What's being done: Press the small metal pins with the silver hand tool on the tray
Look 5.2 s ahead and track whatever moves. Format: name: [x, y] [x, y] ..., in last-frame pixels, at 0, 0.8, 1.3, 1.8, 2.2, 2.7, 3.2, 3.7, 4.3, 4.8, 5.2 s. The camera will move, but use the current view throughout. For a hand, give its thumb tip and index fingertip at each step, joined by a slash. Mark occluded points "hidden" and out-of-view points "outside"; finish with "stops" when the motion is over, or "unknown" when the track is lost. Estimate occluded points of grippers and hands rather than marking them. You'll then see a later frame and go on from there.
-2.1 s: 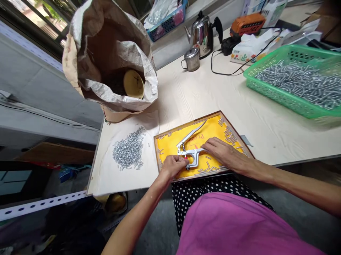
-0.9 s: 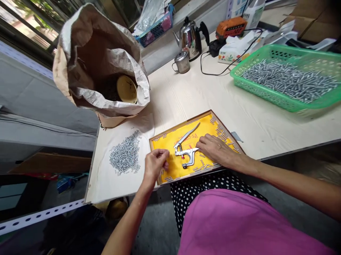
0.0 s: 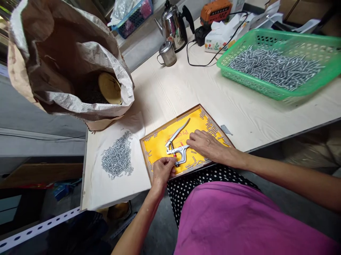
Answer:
silver hand press pliers: [179, 145] [179, 147] [179, 146] [180, 146] [183, 142] [185, 142] [178, 148] [180, 136] [182, 146] [181, 146] [178, 147]
small metal pin: hidden hidden hidden hidden hidden hidden hidden hidden hidden [129, 141] [136, 157]
left hand: [179, 156]/[175, 163] [181, 158]/[177, 165] [181, 157]/[176, 167] [176, 156]/[173, 160] [187, 147]/[183, 134] [187, 145]/[184, 140] [173, 136]/[173, 133] [176, 160]/[173, 163] [126, 149]/[129, 146] [128, 142]/[131, 143] [137, 160]/[138, 160]
right hand: [191, 144]/[190, 147] [185, 152]/[179, 138] [189, 145]/[178, 129] [189, 146]/[187, 135] [192, 145]/[188, 135] [191, 140]/[190, 140] [192, 147]/[193, 150] [193, 136]/[193, 139] [193, 144]/[194, 145] [190, 146]/[190, 144] [134, 158]/[139, 156]

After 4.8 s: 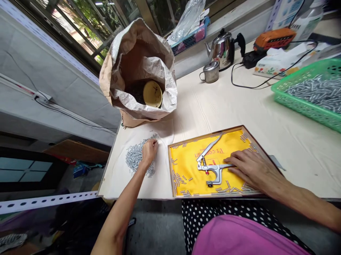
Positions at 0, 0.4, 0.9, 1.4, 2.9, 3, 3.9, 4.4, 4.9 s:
silver hand press pliers: [214, 163] [212, 163] [212, 163] [210, 163] [215, 162] [214, 161] [222, 158] [219, 159] [214, 164]
small metal pin: [157, 142] [166, 160] [154, 172] [190, 179] [210, 177] [210, 178] hidden hidden hidden
left hand: [157, 143]/[158, 144] [168, 163]/[167, 164] [157, 171]/[155, 173] [192, 181]/[187, 178] [216, 177]/[209, 180] [215, 176]/[209, 179] [229, 165]/[224, 148] [223, 158]/[218, 147] [204, 154]/[201, 156]
right hand: [227, 166]/[225, 163] [165, 161]/[169, 160] [156, 166]/[156, 167] [219, 169]/[216, 166] [227, 167]/[221, 156] [227, 166]/[216, 144] [234, 165]/[232, 152] [232, 161]/[228, 155] [236, 165]/[236, 170]

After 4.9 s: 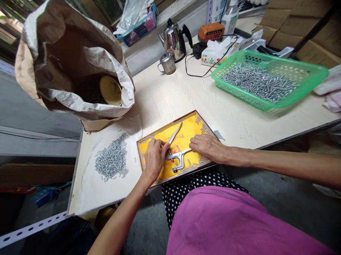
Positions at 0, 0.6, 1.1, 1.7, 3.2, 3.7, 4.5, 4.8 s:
silver hand press pliers: [177, 150] [180, 144] [180, 148] [179, 147] [179, 146] [180, 146] [177, 149] [174, 152]
small metal pin: hidden hidden [133, 156] [173, 157] [175, 160] hidden hidden hidden
left hand: [167, 144]/[166, 146] [166, 170]/[171, 171] [131, 156]/[131, 161] [174, 157]/[172, 163] [181, 157]/[175, 164] [183, 153]/[180, 139] [177, 145]/[175, 141] [168, 142]/[168, 140]
right hand: [193, 146]/[194, 151] [195, 142]/[197, 144] [195, 147]/[197, 148] [199, 145]/[200, 150] [190, 148]/[185, 131] [188, 150]/[187, 138] [187, 145]/[184, 143] [188, 152]/[189, 155]

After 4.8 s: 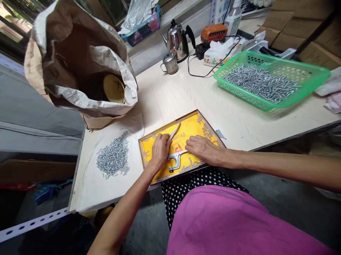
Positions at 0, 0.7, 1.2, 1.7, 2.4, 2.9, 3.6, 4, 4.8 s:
small metal pin: hidden hidden hidden [125, 145] [129, 170] [125, 173] [157, 162] [172, 156] [173, 157]
left hand: [169, 140]/[169, 139] [141, 160]/[143, 159] [125, 144]/[129, 145] [127, 146]/[127, 148] [131, 172]/[131, 171] [125, 175]/[124, 173] [158, 163]/[158, 163] [173, 154]/[170, 161] [178, 155]/[171, 163]
right hand: [189, 150]/[190, 154] [191, 146]/[194, 148] [192, 147]/[194, 148] [168, 149]/[166, 146] [127, 169]/[132, 171] [126, 171]/[131, 175] [185, 150]/[183, 148] [194, 144]/[194, 147] [190, 146]/[184, 136]

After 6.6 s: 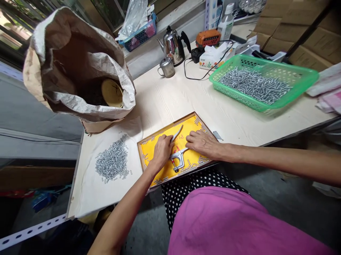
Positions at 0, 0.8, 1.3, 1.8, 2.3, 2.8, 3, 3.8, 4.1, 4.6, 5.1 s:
small metal pin: hidden hidden hidden [165, 160] [172, 163] [172, 164] [173, 164] hidden hidden hidden hidden
left hand: [173, 142]/[174, 138] [150, 164]/[153, 162] [125, 150]/[128, 152] [164, 158]/[163, 163] [175, 160]/[171, 169] [176, 161]/[170, 169] [176, 161]/[171, 170] [183, 152]/[180, 139] [184, 151]/[183, 146] [174, 155]/[168, 159] [152, 166]/[152, 168]
right hand: [190, 147]/[190, 149] [192, 148]/[192, 152] [194, 148]/[192, 153] [192, 149]/[191, 152] [192, 149]/[190, 153] [191, 150]/[189, 150] [188, 151]/[178, 137] [188, 150]/[184, 139] [188, 146]/[187, 144] [188, 148]/[185, 143] [189, 147]/[190, 151]

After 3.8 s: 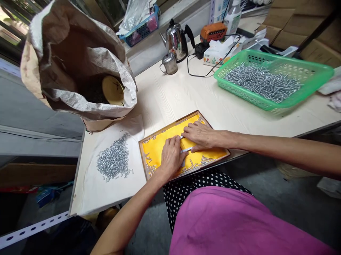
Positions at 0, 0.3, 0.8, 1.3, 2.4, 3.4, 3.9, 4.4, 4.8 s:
silver hand press pliers: [182, 145] [185, 147] [178, 148] [179, 151] [178, 150] [178, 150] [178, 150] stops
small metal pin: hidden hidden hidden hidden [129, 154] [174, 163] [175, 163] [178, 166] [179, 166]
left hand: [186, 151]/[182, 138] [187, 150]/[185, 146] [176, 155]/[170, 158] [154, 165]/[153, 167] [130, 150]/[131, 152] [176, 161]/[174, 168] [179, 161]/[175, 169] [181, 162]/[176, 172] [181, 164]/[177, 171]
right hand: [190, 150]/[186, 138] [190, 145]/[189, 143] [191, 147]/[187, 142] [192, 146]/[192, 150] [192, 147]/[192, 151] [191, 146]/[191, 150] [192, 148]/[190, 151] [179, 136]/[178, 138] [178, 133]/[179, 134]

